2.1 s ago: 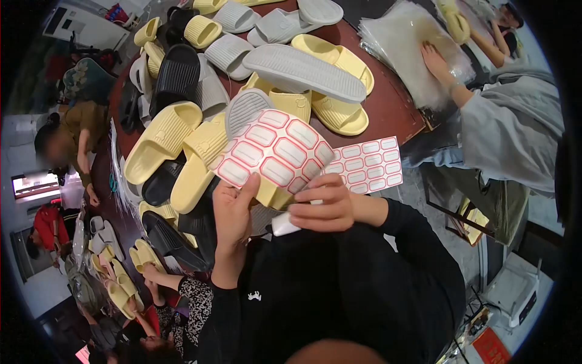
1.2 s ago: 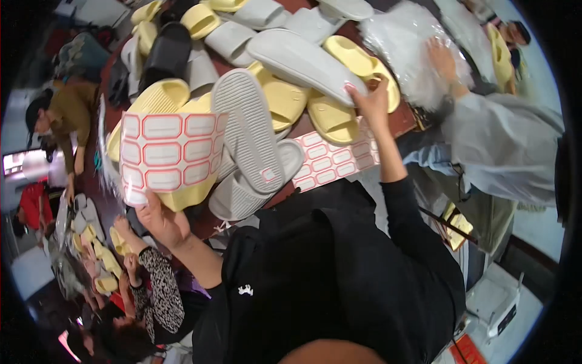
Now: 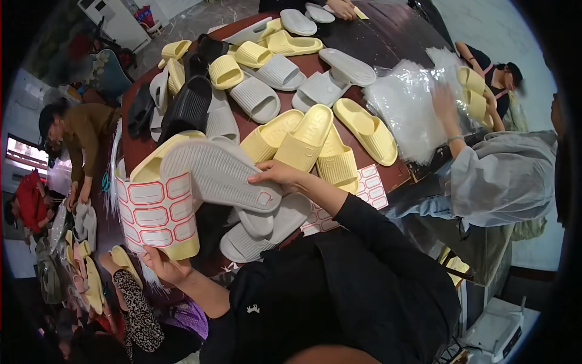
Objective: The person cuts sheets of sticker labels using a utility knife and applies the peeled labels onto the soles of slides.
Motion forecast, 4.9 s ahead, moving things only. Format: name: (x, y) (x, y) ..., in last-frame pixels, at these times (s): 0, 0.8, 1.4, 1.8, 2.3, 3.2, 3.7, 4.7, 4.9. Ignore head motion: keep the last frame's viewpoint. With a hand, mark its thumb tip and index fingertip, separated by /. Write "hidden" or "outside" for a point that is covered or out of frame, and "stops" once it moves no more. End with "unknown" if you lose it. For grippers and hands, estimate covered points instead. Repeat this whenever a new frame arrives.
sheet of red-bordered labels: (159, 215) (167, 208) (161, 219) (163, 220) (193, 217) (264, 208) (285, 215) (232, 227) (213, 235)
gray slide: (221, 176) (438, 43) (383, 80) (383, 80) (383, 80) (383, 80) (383, 80) hidden hidden
gray slide: (250, 209) (363, 53) (368, 66) (368, 66) (368, 66) (368, 66) hidden hidden hidden
yellow slide: (305, 138) (305, 138) (295, 145) (285, 144) (306, 149) (301, 152) (329, 135) (350, 104) (350, 104)
yellow slide: (271, 136) (271, 136) (271, 136) (248, 145) (272, 133) (261, 113) (287, 90) (338, 80) (338, 80)
yellow slide: (210, 164) (210, 164) (210, 164) (210, 164) (210, 164) (210, 164) (210, 164) (203, 181) (200, 196)
small red-bordered sticker: (264, 197) (450, 81) hidden hidden hidden hidden hidden hidden hidden
right hand: (251, 180)/(245, 179) (459, 69)/(447, 66) (268, 143)/(270, 128) (261, 139)/(270, 141) (306, 127)/(304, 119) (330, 111)/(306, 99) (363, 88)/(342, 82) (199, 160)/(198, 147) (187, 172)/(184, 165)

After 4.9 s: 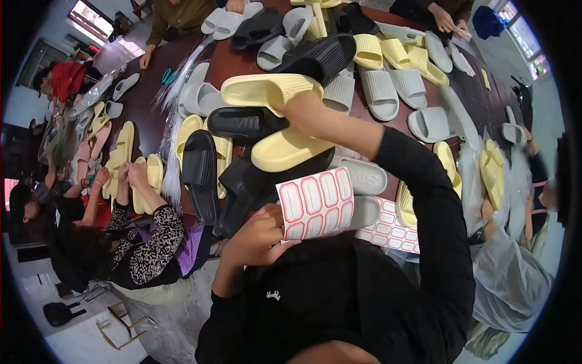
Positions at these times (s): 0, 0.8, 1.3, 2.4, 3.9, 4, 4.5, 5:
sheet of red-bordered labels: (316, 204) (265, 230) (254, 186) (350, 172) (269, 147) (269, 147) (276, 144) (309, 155)
yellow slide: (271, 92) (375, 152) (368, 154) (373, 151) stops
yellow slide: (293, 148) (426, 164) (413, 163) (413, 168) stops
small red-bordered sticker: hidden hidden hidden hidden (374, 191) (368, 192) (364, 185) hidden
left hand: (296, 245)/(303, 231) (221, 228)/(232, 199) (237, 204)/(248, 180) (336, 210)/(340, 199) (290, 166)/(283, 154) (290, 165)/(283, 152) (291, 168)/(283, 150) (320, 183)/(318, 163)
right hand: (297, 119)/(296, 110) (389, 147)/(399, 141) (380, 186)/(390, 169) (351, 208)/(349, 201) (382, 187)/(396, 178) (372, 188)/(385, 177) (365, 186)/(375, 175) (338, 196)/(349, 179)

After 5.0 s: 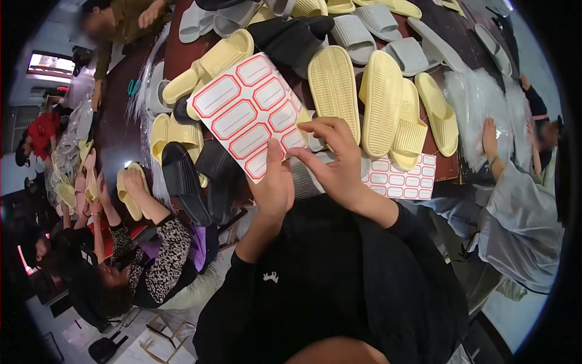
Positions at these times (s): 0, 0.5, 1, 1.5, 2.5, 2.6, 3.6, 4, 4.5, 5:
sheet of red-bordered labels: (250, 114) (251, 112) (249, 120) (254, 113) (233, 106) (233, 106) (235, 103) (235, 99) (226, 106) (222, 104)
yellow slide: (334, 91) (334, 91) (334, 91) (334, 91) (334, 91) (334, 91) (489, 47) (482, 51) stops
yellow slide: (381, 102) (381, 102) (381, 102) (381, 102) (387, 99) (389, 97) (521, 69) (485, 79) stops
yellow slide: (408, 126) (408, 126) (408, 126) (408, 126) (408, 126) (408, 126) (408, 126) (408, 124) (412, 77) (355, 93)
yellow slide: (436, 113) (436, 113) (436, 113) (436, 113) (436, 113) (436, 113) (436, 113) (436, 114) (427, 124) (402, 96)
small red-bordered sticker: hidden hidden (298, 138) (301, 135) (379, 139) (380, 138) hidden hidden hidden hidden
left hand: (270, 140)/(266, 120) (280, 144)/(275, 124) (282, 147)/(277, 128) (281, 141)/(278, 123) (233, 133)/(227, 115) (233, 133)/(227, 116) (239, 126)/(229, 110) (241, 122)/(232, 107) (235, 130)/(225, 114) (235, 130)/(227, 116)
right hand: (297, 150)/(303, 127) (305, 137)/(311, 123) (304, 139)/(307, 124) (306, 137)/(310, 128) (381, 135)/(398, 133) (379, 135)/(400, 131) (521, 80)/(523, 84) (425, 140)/(424, 118) (444, 52)/(423, 51) (387, 53)/(379, 57)

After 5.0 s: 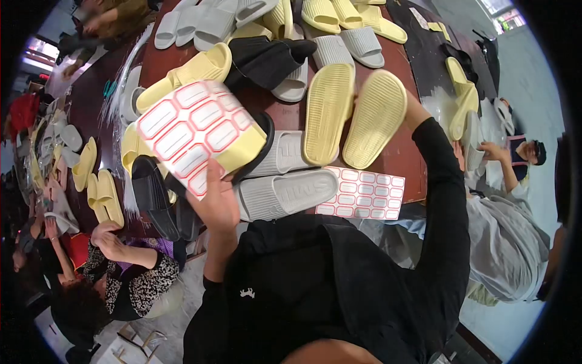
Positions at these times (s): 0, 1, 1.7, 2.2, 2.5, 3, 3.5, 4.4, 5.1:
sheet of red-bordered labels: (198, 135) (245, 145) (252, 153) (281, 152) (283, 148) (272, 146) (235, 149) (266, 140) (236, 146)
small red-bordered sticker: hidden hidden hidden hidden (311, 185) (318, 164) (323, 151) (325, 145) (325, 145)
small red-bordered sticker: hidden hidden hidden hidden hidden hidden hidden (288, 191) (391, 148)
left hand: (210, 164)/(202, 147) (266, 164)/(273, 154) (274, 172)/(279, 169) (293, 176)/(292, 177) (292, 178)/(296, 173) (273, 187)/(275, 179) (246, 183)/(246, 172) (277, 177)/(285, 170) (230, 169)/(241, 182)
right hand: (366, 77)/(357, 80) (290, 178)/(293, 162) (300, 182)/(302, 178) (316, 190)/(321, 188) (315, 182)/(319, 179) (331, 185)/(336, 183) (330, 148)/(332, 149) (304, 184)/(307, 172) (393, 146)/(395, 142)

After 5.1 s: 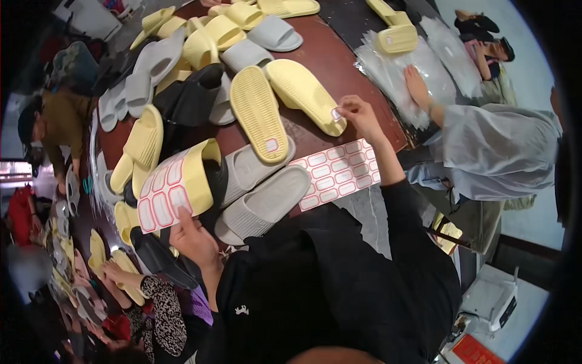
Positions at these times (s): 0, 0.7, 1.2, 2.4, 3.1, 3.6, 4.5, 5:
sheet of red-bordered labels: (177, 188) (170, 188) (166, 183) (161, 190) (160, 186) (164, 175) (168, 178) (177, 180)
yellow slide: (258, 114) (268, 102) (259, 19) stops
yellow slide: (306, 96) (354, 42) (395, 3) (412, 19) (412, 19) hidden hidden hidden
gray slide: (246, 56) (246, 56) (246, 56) (246, 56) (246, 56) (257, 63) (325, 87) (327, 85)
gray slide: (222, 102) (222, 102) (222, 102) (222, 102) (222, 102) (222, 102) (222, 102) (273, 107)
small red-bordered sticker: (336, 115) (386, 72) hidden hidden hidden hidden hidden hidden
left hand: (181, 209)/(196, 216) (163, 215)/(171, 203) (165, 208)/(175, 204) (165, 211)/(177, 211) (158, 207)/(174, 211) (157, 203)/(171, 202) (165, 204)/(176, 198) (163, 207)/(179, 203)
right hand: (337, 111)/(338, 106) (393, 64)/(380, 58) outside unknown

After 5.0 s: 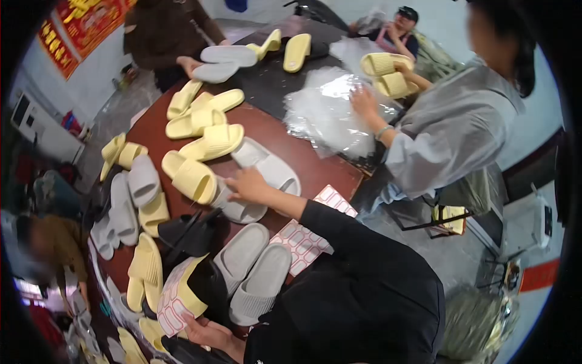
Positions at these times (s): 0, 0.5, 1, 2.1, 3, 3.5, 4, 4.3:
sheet of red-bordered labels: (182, 293) (184, 289) (193, 293) (189, 343) (210, 305) (208, 308) (204, 305) (203, 299)
gray slide: (268, 168) (294, 182) (316, 199) (302, 180) (302, 180) (290, 189) (258, 180) (265, 181)
gray slide: (236, 202) (263, 169) (278, 175) (249, 207) (247, 207) (247, 207) (239, 203) (243, 197)
left hand: (180, 315)/(190, 308) (181, 306)/(189, 295) (191, 321)/(194, 308) outside/(176, 344) (188, 341)/(195, 312) (193, 341)/(184, 309) (195, 333)/(189, 303) (189, 331)/(183, 302)
right hand: (230, 198)/(230, 181) (253, 141)/(248, 156) (287, 152)/(277, 166) (239, 228)/(231, 215) (338, 195)/(346, 186) (301, 187)/(299, 185) (256, 208)/(261, 204) (260, 203)/(259, 201)

